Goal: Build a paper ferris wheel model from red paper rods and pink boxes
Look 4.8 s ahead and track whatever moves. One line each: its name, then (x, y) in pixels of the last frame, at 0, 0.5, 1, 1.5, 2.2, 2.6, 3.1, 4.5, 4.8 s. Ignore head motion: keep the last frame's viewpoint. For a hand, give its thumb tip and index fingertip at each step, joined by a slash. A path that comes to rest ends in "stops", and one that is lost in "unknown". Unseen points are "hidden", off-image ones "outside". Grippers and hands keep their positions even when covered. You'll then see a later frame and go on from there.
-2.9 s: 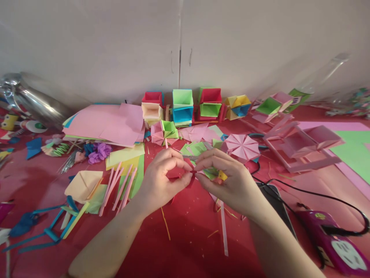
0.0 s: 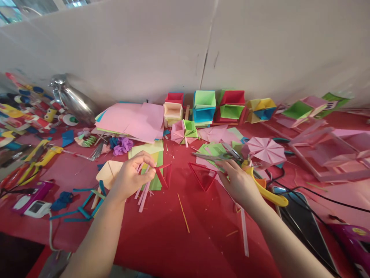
red paper triangle frame: (165, 174) (146, 162) (149, 168) (178, 174) (183, 178) (190, 178) (196, 190) (203, 203) (203, 203)
left hand: (153, 169)/(153, 169) (131, 154)/(129, 154) (132, 158)/(130, 157) (166, 165)/(165, 163) (173, 176)/(173, 176) (181, 186)/(184, 187) (190, 204)/(196, 210) (211, 248)/(214, 266) (213, 249)/(217, 268)
right hand: (219, 170)/(214, 166) (167, 188)/(159, 186) (172, 161)/(163, 158) (179, 178)/(178, 166) (188, 169)/(185, 173) (193, 168)/(190, 175) (199, 167)/(190, 171) (206, 194)/(199, 192) (206, 193)/(200, 194)

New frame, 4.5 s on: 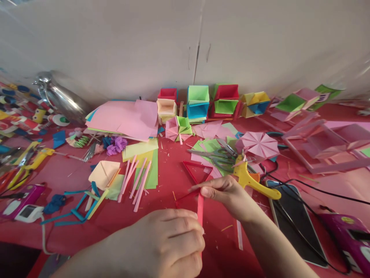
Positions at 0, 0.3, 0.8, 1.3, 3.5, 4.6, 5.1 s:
red paper triangle frame: (195, 201) (195, 201) (180, 181) (188, 172) (143, 164) (186, 189) (180, 183)
pink paper rod: hidden hidden hidden hidden (137, 185) (203, 202) (206, 195)
pink paper rod: hidden hidden hidden hidden (142, 200) (207, 213) (215, 219)
left hand: (200, 247)/(205, 263) (202, 248)/(207, 266) (163, 179)/(159, 180) (172, 159)/(169, 155) (124, 151)/(120, 146) (181, 181)/(178, 181) (173, 173)/(171, 171)
right hand: (199, 191)/(192, 189) (199, 191)/(192, 191) (212, 178)/(203, 161) (193, 198)/(192, 189) (147, 188)/(146, 191) (217, 209)/(213, 209) (253, 188)/(250, 172)

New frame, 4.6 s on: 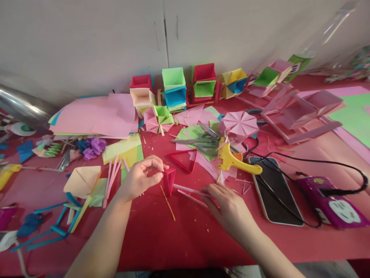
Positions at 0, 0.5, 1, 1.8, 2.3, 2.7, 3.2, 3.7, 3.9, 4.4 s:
red paper triangle frame: (169, 181) (163, 176) (161, 176) (159, 177) (160, 177) (159, 176) (156, 176) (154, 172) (156, 172) (157, 177)
yellow hot glue gun: (233, 160) (227, 157) (266, 156) (180, 188) (181, 187) (184, 185) (186, 186) (221, 180) (222, 193) (205, 201)
pink paper rod: (190, 190) (191, 182) stops
left hand: (163, 173)/(161, 174) (155, 166)/(153, 165) (156, 165)/(154, 163) (157, 167)/(155, 166) (156, 168)/(155, 166) (155, 168)/(154, 165) (153, 167)/(151, 165) (146, 162)/(144, 161) (147, 168)/(144, 168) (147, 189)/(144, 187)
right hand: (204, 193)/(201, 194) (238, 166)/(234, 151) (251, 168)/(255, 157) (186, 190)/(189, 194) (191, 193)/(193, 195) (193, 191)/(196, 193) (193, 192)/(196, 194) (210, 192)/(205, 181) (212, 209)/(202, 192) (201, 217)/(188, 195)

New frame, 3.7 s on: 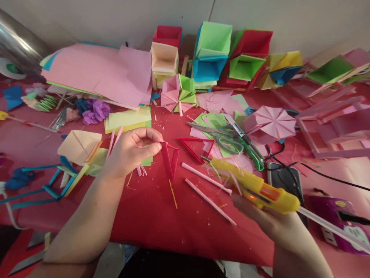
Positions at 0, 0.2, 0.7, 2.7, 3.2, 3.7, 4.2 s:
red paper triangle frame: (170, 158) (177, 160) (182, 169) (174, 160) (170, 162) (177, 166) (178, 174)
yellow hot glue gun: (254, 188) (253, 202) (224, 204) hidden (260, 179) (270, 184) (270, 184)
pink paper rod: (206, 178) (206, 178) (206, 178) (206, 178) (206, 178) (202, 172) (195, 169)
left hand: (162, 145)/(160, 142) (166, 152)/(161, 152) (167, 180)/(164, 178) (157, 169)/(154, 168) (162, 153)/(161, 152) (170, 157)/(168, 156) (175, 161)/(173, 160)
right hand: (232, 195)/(224, 180) (232, 215)/(219, 192) (214, 217)/(201, 190) unknown

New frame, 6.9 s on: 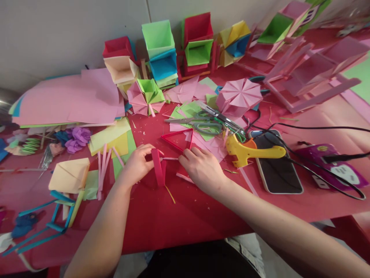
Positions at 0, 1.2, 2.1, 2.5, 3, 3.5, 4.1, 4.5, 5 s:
red paper triangle frame: (159, 167) (158, 169) (157, 183) (158, 185) (162, 185) (163, 175) (163, 171) stops
pink paper rod: (175, 159) (189, 158) stops
pink paper rod: (187, 178) (176, 178) (172, 180) (169, 179) (170, 178) (172, 180) (175, 183) stops
left hand: (162, 157)/(164, 156) (160, 186)/(157, 178) (156, 188)/(160, 182) (155, 189)/(159, 184) (157, 186)/(162, 179) (158, 184)/(161, 184) (163, 184)/(160, 185) stops
right hand: (177, 173)/(183, 163) (188, 181)/(185, 181) (185, 180)/(178, 184) (185, 183)/(175, 184) (186, 180)/(175, 181) (185, 187)/(171, 182) (186, 187)/(168, 185) (175, 161)/(170, 158) (173, 158)/(170, 159)

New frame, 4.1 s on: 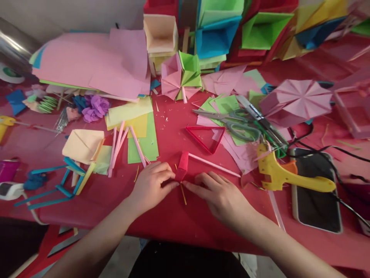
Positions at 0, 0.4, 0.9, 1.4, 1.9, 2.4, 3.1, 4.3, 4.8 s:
red paper triangle frame: (182, 167) (182, 167) (181, 165) (181, 164) (182, 166) (182, 165) (182, 165) (169, 172) (168, 177)
left hand: (179, 180)/(175, 181) (178, 180)/(175, 181) (180, 180)/(175, 180) (180, 181)/(176, 180) (179, 179)/(175, 180) (179, 179)/(175, 179) (179, 178)/(175, 179) (172, 184)/(165, 189) (180, 223)/(172, 226)
right hand: (205, 191)/(184, 183) (199, 160)/(193, 155) (197, 157)/(191, 156) (193, 154)/(186, 152) (188, 154)/(186, 153) (192, 155)/(186, 152) (190, 154)/(188, 154) (176, 158)/(176, 160) (231, 126)/(231, 123)

